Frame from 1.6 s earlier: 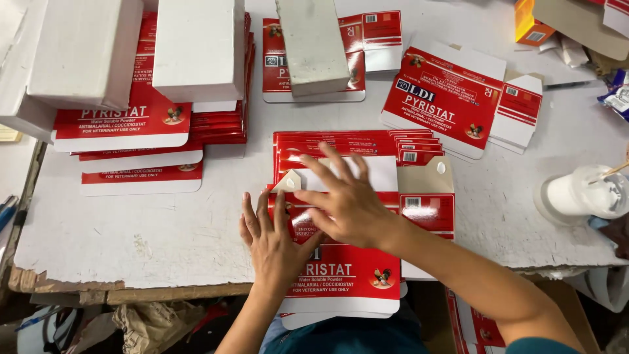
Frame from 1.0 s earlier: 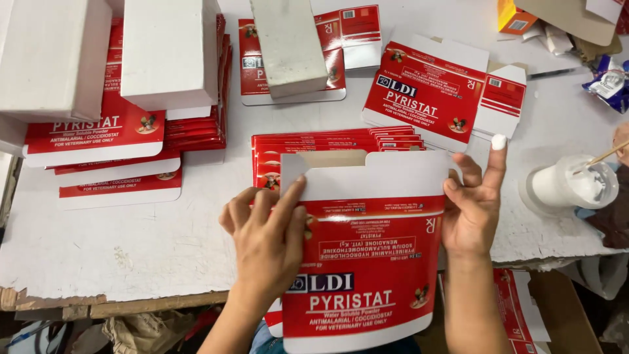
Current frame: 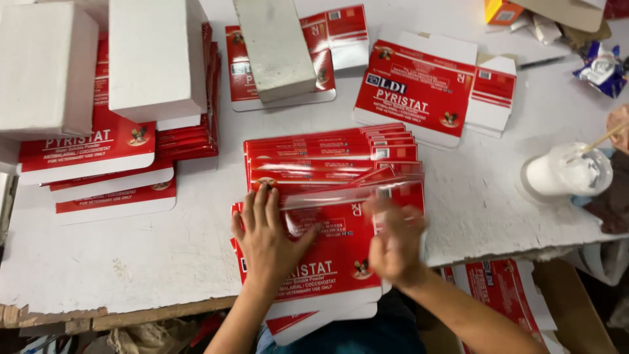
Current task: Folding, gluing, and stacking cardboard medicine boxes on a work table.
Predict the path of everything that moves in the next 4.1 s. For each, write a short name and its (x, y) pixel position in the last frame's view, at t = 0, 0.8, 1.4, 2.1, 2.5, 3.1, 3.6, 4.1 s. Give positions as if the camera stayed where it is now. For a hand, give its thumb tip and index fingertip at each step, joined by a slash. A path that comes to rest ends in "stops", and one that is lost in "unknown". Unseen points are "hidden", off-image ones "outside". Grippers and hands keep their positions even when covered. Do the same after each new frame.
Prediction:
red Pyristat medicine carton: (322, 246) (323, 245) (319, 249) (319, 248) (318, 243) (280, 229) (246, 217) hidden
red Pyristat medicine carton: (428, 87) (428, 87) (428, 87) (430, 86) (462, 49) (309, 254) (363, 265) (325, 248)
left hand: (316, 232)/(267, 190) (304, 221)/(265, 174) (299, 231)/(270, 196) (348, 248)/(331, 206) (345, 245)/(336, 203) (208, 226)/(230, 210) (281, 207)/(293, 208) (266, 222)/(237, 187)
right hand: (381, 230)/(384, 215) (394, 183)/(415, 150) (395, 188)/(415, 155) (476, 90)/(534, 64) (583, 49)/outside (410, 202)/(439, 148) (457, 194)/(426, 159) (411, 205)/(439, 150)

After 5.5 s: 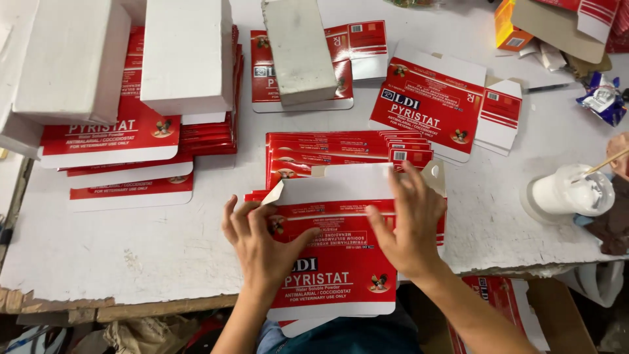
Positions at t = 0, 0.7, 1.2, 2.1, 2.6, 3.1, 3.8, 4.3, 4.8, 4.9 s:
red Pyristat medicine carton: (339, 246) (337, 260) (329, 247) (325, 257) (322, 249) (317, 250) (275, 221) (248, 202) hidden hidden
red Pyristat medicine carton: (440, 105) (440, 105) (440, 105) (440, 105) (440, 105) (466, 88) (317, 241) (357, 266) (340, 242) (345, 237)
left hand: (316, 232)/(271, 212) (266, 208)/(271, 210) (321, 227)/(274, 187) (306, 210)/(278, 204) (336, 238)/(343, 215) (341, 241)/(343, 213) (273, 233)/(272, 223) (266, 211)/(265, 229) (295, 224)/(276, 187) (313, 225)/(279, 183)
right hand: (365, 212)/(380, 174) (399, 194)/(406, 160) (362, 216)/(356, 199) (420, 196)/(419, 163) (457, 123)/(509, 91) (544, 76)/(599, 35) (415, 204)/(450, 150) (451, 205)/(418, 178) (415, 204)/(449, 162) (417, 199)/(471, 159)

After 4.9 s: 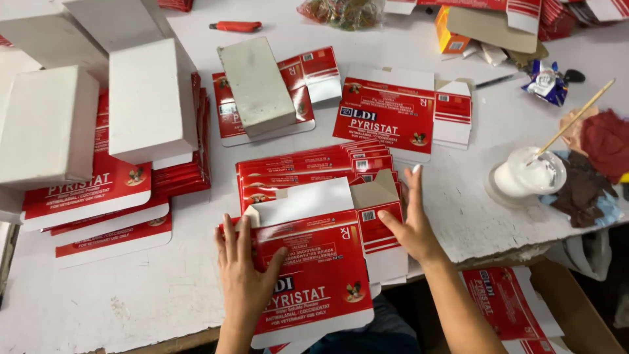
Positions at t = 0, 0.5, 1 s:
red Pyristat medicine carton: (313, 261) (326, 257) (326, 260)
left hand: (288, 254)/(249, 219) (305, 253)/(254, 216) (305, 254)/(255, 219)
right hand: (381, 213)/(421, 168) (492, 186)/(526, 160) (508, 189)/(525, 171)

